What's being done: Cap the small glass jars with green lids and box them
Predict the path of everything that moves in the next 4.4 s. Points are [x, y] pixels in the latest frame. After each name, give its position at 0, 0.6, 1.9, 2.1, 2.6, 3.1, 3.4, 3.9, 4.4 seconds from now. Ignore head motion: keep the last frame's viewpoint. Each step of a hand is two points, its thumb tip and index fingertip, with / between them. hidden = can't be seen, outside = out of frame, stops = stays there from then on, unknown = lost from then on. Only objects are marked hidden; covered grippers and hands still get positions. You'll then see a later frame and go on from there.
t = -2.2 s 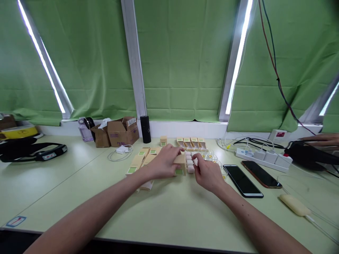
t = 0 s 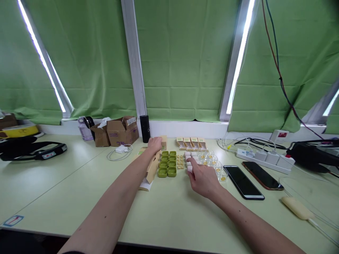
green square lid: [172, 172] [172, 172] [183, 167] [184, 164] [183, 165] [182, 166] [182, 166] [183, 169] [173, 156]
left hand: [153, 146]/[151, 142] [160, 160]/[162, 161] [166, 174]/[168, 172] [166, 173]/[169, 163] [167, 171]/[169, 163] [166, 165]/[165, 165] [164, 164]/[165, 170] [166, 173]/[173, 161] [163, 162]/[163, 152]
right hand: [179, 172]/[176, 163] [175, 186]/[174, 187] [176, 173]/[176, 161] [176, 171]/[179, 159] [176, 172]/[177, 160] [175, 172]/[172, 161] [172, 173]/[171, 160] [172, 172]/[171, 164] [178, 171]/[172, 170]

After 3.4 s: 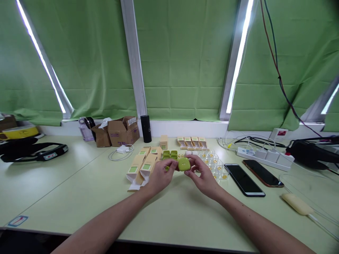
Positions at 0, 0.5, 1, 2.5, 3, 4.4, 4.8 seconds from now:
green square lid: [184, 164] [185, 167] [175, 155] [178, 158] [180, 160] [183, 167] [184, 168]
small yellow plastic insert: hidden hidden hidden [185, 167] [192, 161] [186, 166] hidden
left hand: [166, 163]/[167, 169] [168, 171]/[175, 159] [165, 160]/[165, 151] [167, 162]/[167, 152] [170, 165]/[169, 155] [174, 176]/[173, 161] [174, 177]/[174, 162]
right hand: [175, 171]/[173, 159] [175, 170]/[174, 163] [180, 169]/[174, 169] [175, 166]/[173, 166] [182, 158]/[181, 163] [179, 167]/[175, 167] [178, 167]/[175, 169]

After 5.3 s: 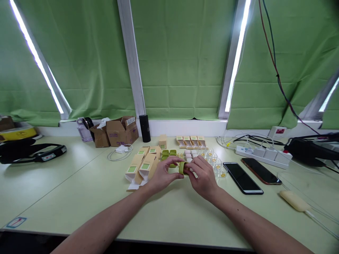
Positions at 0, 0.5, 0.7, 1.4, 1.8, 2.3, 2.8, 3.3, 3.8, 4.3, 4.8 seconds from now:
left hand: [172, 177]/[172, 163] [170, 171]/[169, 159] [171, 173]/[170, 160] [169, 165]/[168, 168] stops
right hand: [175, 167]/[174, 170] [177, 171]/[173, 161] [176, 172]/[170, 160] [176, 171]/[173, 160] stops

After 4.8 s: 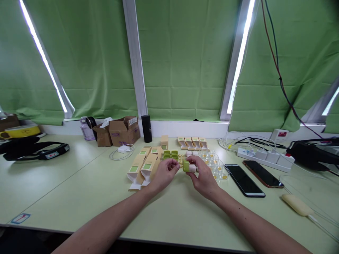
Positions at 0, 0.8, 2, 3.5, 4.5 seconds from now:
left hand: [171, 166]/[168, 168] [167, 164]/[167, 163] [172, 170]/[173, 160] [171, 169]/[172, 159] [171, 163]/[168, 169]
right hand: [178, 172]/[175, 162] [180, 173]/[176, 161] [178, 171]/[171, 166] [178, 169]/[171, 167] [179, 171]/[173, 161]

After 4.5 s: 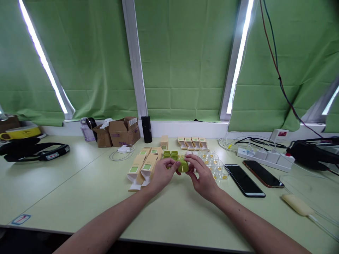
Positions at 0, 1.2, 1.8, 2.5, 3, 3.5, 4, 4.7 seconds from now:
green square lid: [183, 167] [184, 148] [179, 154] [181, 156] [182, 154] [184, 158] stops
small yellow plastic insert: [183, 168] hidden hidden hidden hidden hidden hidden [179, 159]
white inner cap: hidden [201, 168] [199, 167] [198, 159] [195, 155] [193, 158] [196, 161] [192, 160]
left hand: [171, 163]/[168, 169] [175, 157]/[173, 145] [170, 160]/[167, 150] [171, 160]/[168, 150] [170, 156]/[172, 157] [173, 159]/[174, 155] [173, 159]/[173, 154] [175, 161]/[173, 155]
right hand: [178, 171]/[172, 161] [188, 154]/[185, 154] [190, 171]/[187, 167] [190, 162]/[187, 157] [185, 157]/[182, 156] [182, 160]/[183, 156] [181, 165]/[184, 154] [180, 162]/[183, 157]

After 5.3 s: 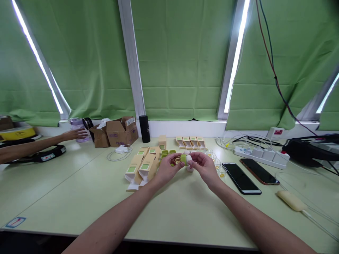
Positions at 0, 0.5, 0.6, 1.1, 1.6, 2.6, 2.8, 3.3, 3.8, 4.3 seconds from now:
right hand: [176, 161]/[177, 157] [175, 162]/[175, 156] [175, 162]/[175, 157] [174, 162]/[178, 160] [176, 167]/[172, 157] [177, 166]/[171, 161] stops

